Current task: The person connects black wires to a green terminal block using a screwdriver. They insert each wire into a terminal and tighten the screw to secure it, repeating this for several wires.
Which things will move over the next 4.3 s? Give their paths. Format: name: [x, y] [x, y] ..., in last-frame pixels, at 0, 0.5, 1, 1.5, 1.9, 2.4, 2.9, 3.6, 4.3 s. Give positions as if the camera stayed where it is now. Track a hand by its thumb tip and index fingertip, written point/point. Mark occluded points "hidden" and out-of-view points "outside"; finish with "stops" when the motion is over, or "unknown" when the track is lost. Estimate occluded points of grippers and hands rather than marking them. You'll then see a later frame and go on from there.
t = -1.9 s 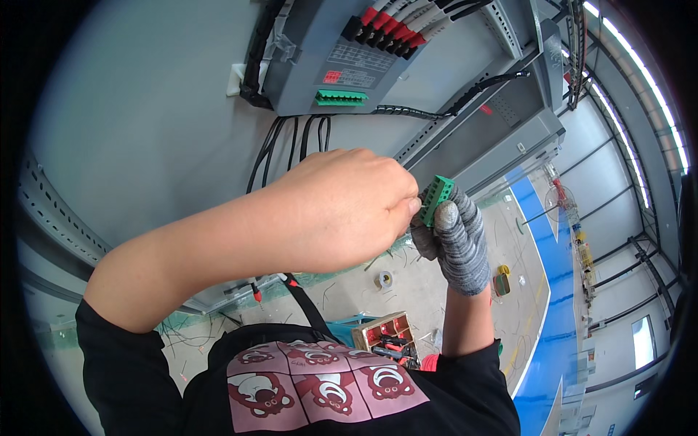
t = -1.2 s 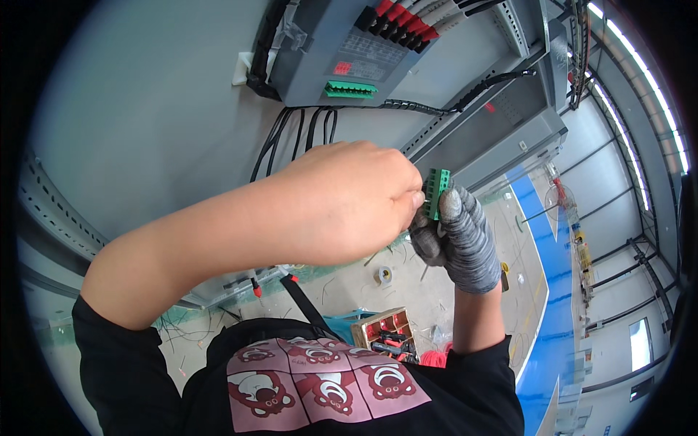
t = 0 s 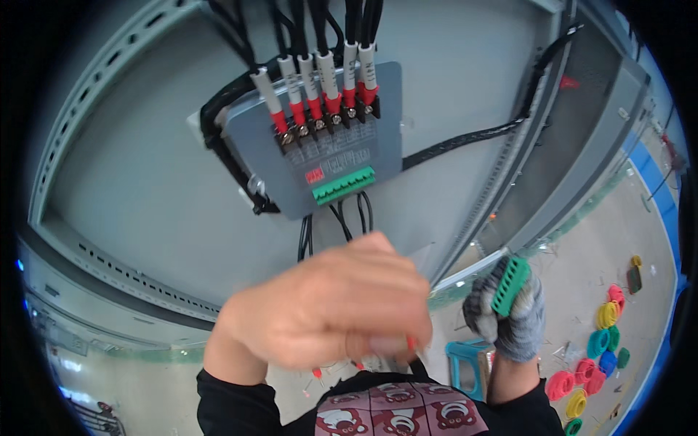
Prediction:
green terminal block: [510, 286] [511, 270] [506, 275] [509, 277] [509, 275] [492, 258] [514, 253] [511, 247] [512, 241]
double black wire with red ferrule: [366, 214] [382, 220] [370, 232] [380, 235] [378, 231] [366, 210] [364, 203] [364, 198] [368, 197]
left hand: [413, 353]/[399, 352] [440, 388]/[436, 378] [410, 381]/[406, 386] [420, 383]/[417, 390] [418, 383]/[421, 387] [442, 317]/[428, 311] [475, 272]/[453, 291] [469, 270]/[447, 279] [468, 270]/[451, 275]
right hand: [528, 305]/[485, 289] [519, 277]/[482, 258] [527, 278]/[488, 284] [524, 284]/[487, 283] [525, 280]/[491, 282] [504, 262]/[473, 250] [534, 253]/[490, 263] [511, 254]/[490, 251] [509, 244]/[489, 253]

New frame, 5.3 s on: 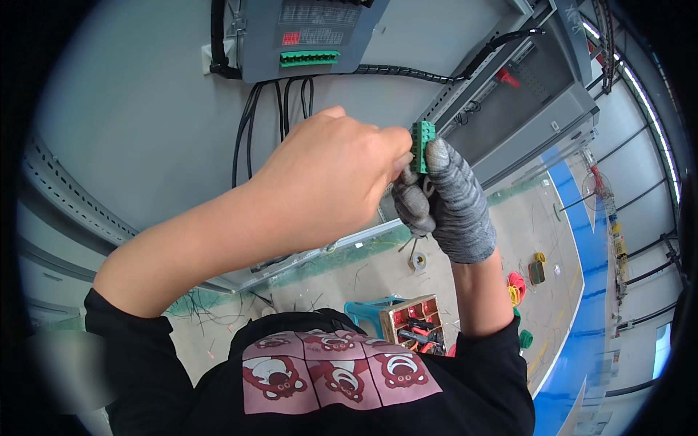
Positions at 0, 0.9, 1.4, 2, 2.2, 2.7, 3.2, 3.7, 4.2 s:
green terminal block: [423, 146] [430, 154] [405, 155] [402, 161] [397, 159] [398, 165] [377, 168] [357, 166] [377, 177]
blue and white screwdriver: [428, 194] [423, 201] [419, 205] [418, 217] [417, 220] [429, 227] [511, 222] [484, 211] [509, 219]
double black wire with red ferrule: [310, 100] [314, 105] [308, 104] [317, 111] [315, 113] [315, 111] [319, 111] [317, 108] [311, 110]
left hand: [391, 163]/[379, 170] [382, 177]/[379, 176] [371, 172]/[372, 170] [383, 174]/[376, 177] [384, 189]/[388, 160] [387, 194]/[406, 143] [362, 196]/[388, 142] [340, 189]/[365, 135] [359, 199]/[389, 153]
right hand: [435, 139]/[403, 175] [425, 156]/[404, 166] [416, 145]/[395, 191] [411, 154]/[393, 195] [408, 149]/[388, 196] [430, 168]/[406, 194] [554, 252]/[551, 219] [518, 229]/[521, 207] [525, 247]/[546, 221]

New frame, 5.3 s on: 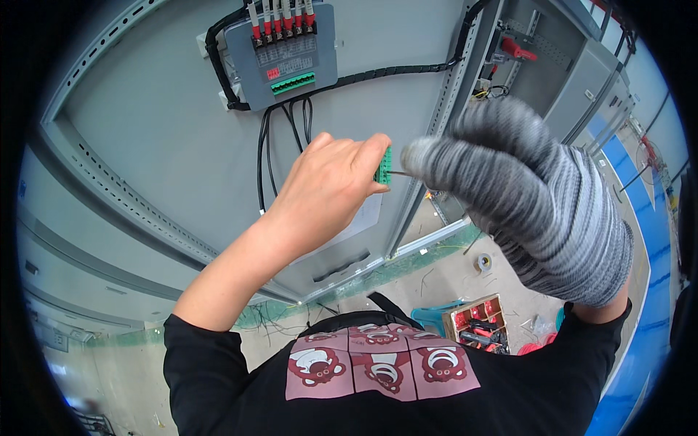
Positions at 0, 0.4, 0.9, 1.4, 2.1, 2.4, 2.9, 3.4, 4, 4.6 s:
green terminal block: [384, 166] [389, 159] [385, 155] [386, 151] [390, 161] [398, 167] [404, 170] [408, 176] [406, 173] [410, 164]
blue and white screwdriver: [408, 173] [454, 169] [445, 163] [442, 168] [439, 184] [449, 199] [459, 206] [463, 206] [437, 218] [442, 194]
double black wire with red ferrule: [309, 124] [308, 123] [306, 121] [307, 118] [327, 150] [327, 153] [329, 153] [330, 155] [328, 152] [334, 150]
left hand: [379, 182]/[382, 148] [379, 180]/[385, 145] [381, 174]/[384, 138] [383, 169]/[386, 134] [388, 209]/[366, 165] [395, 187]/[387, 135] [400, 196]/[411, 142] [397, 200]/[417, 162] [398, 192]/[410, 164] [409, 186]/[433, 145]
right hand: [461, 205]/[431, 159] [469, 212]/[462, 137] [475, 184]/[463, 134] [472, 197]/[469, 163] [459, 213]/[455, 182] [458, 235]/[472, 199] [469, 255]/[480, 213] [471, 249]/[489, 196] [451, 279]/[447, 224] [479, 245]/[454, 188]

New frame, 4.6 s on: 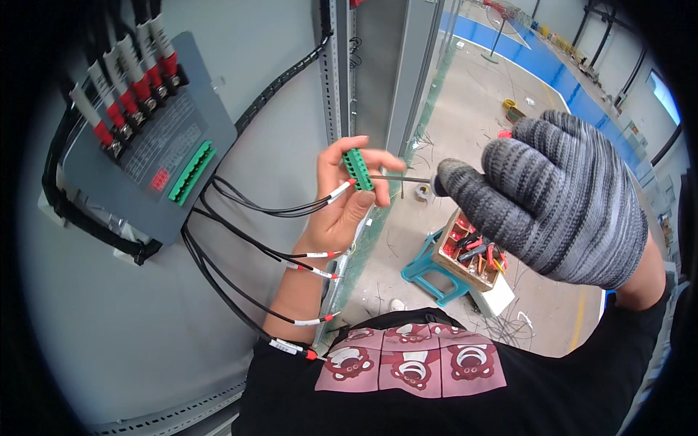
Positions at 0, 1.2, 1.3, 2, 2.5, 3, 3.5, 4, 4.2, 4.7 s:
green terminal block: [358, 170] [341, 136] [339, 136] [343, 134] [344, 141] [347, 132] [363, 178] [341, 172] [336, 168] [331, 169]
blue and white screwdriver: [438, 184] [420, 182] [418, 184] [417, 191] [428, 182] [420, 188] [465, 151] [364, 157] [356, 150] [350, 145]
double black wire with red ferrule: [273, 211] [272, 195] [271, 196] [272, 198] [268, 200] [271, 197] [278, 204] [265, 208] stops
left hand: [377, 193]/[362, 135] [348, 138]/[355, 118] [346, 138]/[354, 119] [349, 139]/[356, 115] [338, 139]/[356, 112] [350, 135]/[361, 113] [381, 192]/[343, 117] [307, 268]/[296, 251] [297, 298]/[293, 289] [292, 321]/[307, 281]
right hand: [497, 205]/[453, 173] [442, 211]/[415, 167] [441, 211]/[413, 169] [433, 197]/[410, 191] [449, 221]/[424, 178] [432, 200]/[414, 180] [437, 169]/[431, 158] [347, 180]/[331, 168] [340, 176]/[329, 169] [339, 170]/[324, 171]

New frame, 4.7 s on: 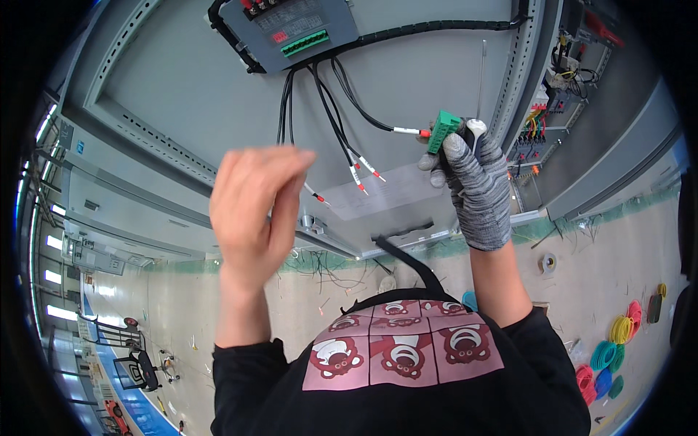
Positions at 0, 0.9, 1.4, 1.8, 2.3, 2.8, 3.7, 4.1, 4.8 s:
green terminal block: [443, 131] [447, 126] [457, 120] [461, 117] [457, 121] [462, 118] [461, 118] [462, 104] [453, 106]
blue and white screwdriver: [476, 128] [483, 121] [492, 116] [495, 113] [497, 116] [503, 116] [504, 116] [507, 103] [494, 103]
double black wire with red ferrule: [364, 116] [364, 111] [343, 66] [437, 124] [437, 129] [443, 124] hidden hidden [438, 118]
black wire with red ferrule: [339, 132] [316, 94] [312, 78] [314, 76] [311, 77] [314, 78] [313, 87] [311, 76] [306, 79]
left hand: [294, 181]/[313, 164] [363, 160]/[376, 147] [388, 123]/[410, 111] [399, 113]/[415, 109] [418, 115]/[419, 113] [418, 114]/[418, 112] [421, 116]/[407, 113] [419, 111]/[404, 107] [413, 100]/[404, 94]
right hand: [445, 136]/[439, 128] [456, 125]/[451, 124] [467, 119]/[458, 116] [468, 118]/[460, 113] [465, 119]/[461, 117] [469, 116]/[464, 119] [468, 113]/[462, 109] [468, 100]/[463, 100] [462, 101]/[458, 106]

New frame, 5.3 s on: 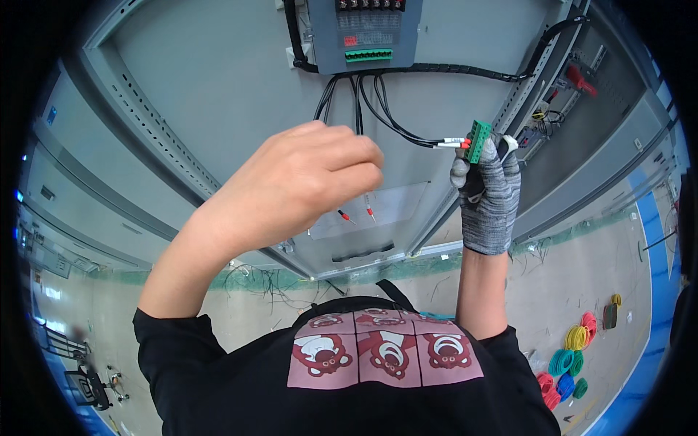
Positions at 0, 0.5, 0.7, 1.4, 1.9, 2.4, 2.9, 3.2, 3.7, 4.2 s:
green terminal block: [477, 142] [473, 144] [470, 147] [472, 148] [469, 149] [464, 149] stops
blue and white screwdriver: [508, 144] [505, 146] [502, 148] [507, 150] [504, 151] [503, 145] [500, 147] [506, 157] [533, 203] [546, 254]
double black wire with red ferrule: [404, 132] [402, 133] [397, 133] [453, 152] [452, 154] [450, 153] [448, 152] [450, 150] [404, 149] [398, 142]
black wire with red ferrule: [386, 123] [386, 127] [379, 127] [459, 148] [456, 148] [453, 148] [449, 147] [451, 145] [423, 142] [393, 139]
black wire with red ferrule: [359, 120] [389, 174] [370, 88] [363, 85] [357, 85] [363, 84] [455, 143] stops
left hand: [342, 181]/[364, 176] [360, 167]/[382, 159] [335, 129]/[353, 124] [451, 138]/[450, 134] [454, 141]/[445, 135] [447, 145]/[484, 139] [437, 144]/[489, 148] [441, 149]/[479, 144] [439, 149]/[462, 144] [440, 153]/[463, 150]
right hand: [488, 141]/[480, 143] [482, 144]/[475, 145] [478, 146]/[471, 148] [480, 147]/[474, 146] [475, 146]/[469, 146] [476, 143]/[469, 143] [470, 146]/[465, 144] [473, 144]/[472, 155] [517, 232]/[537, 206] [538, 291]/[563, 280]

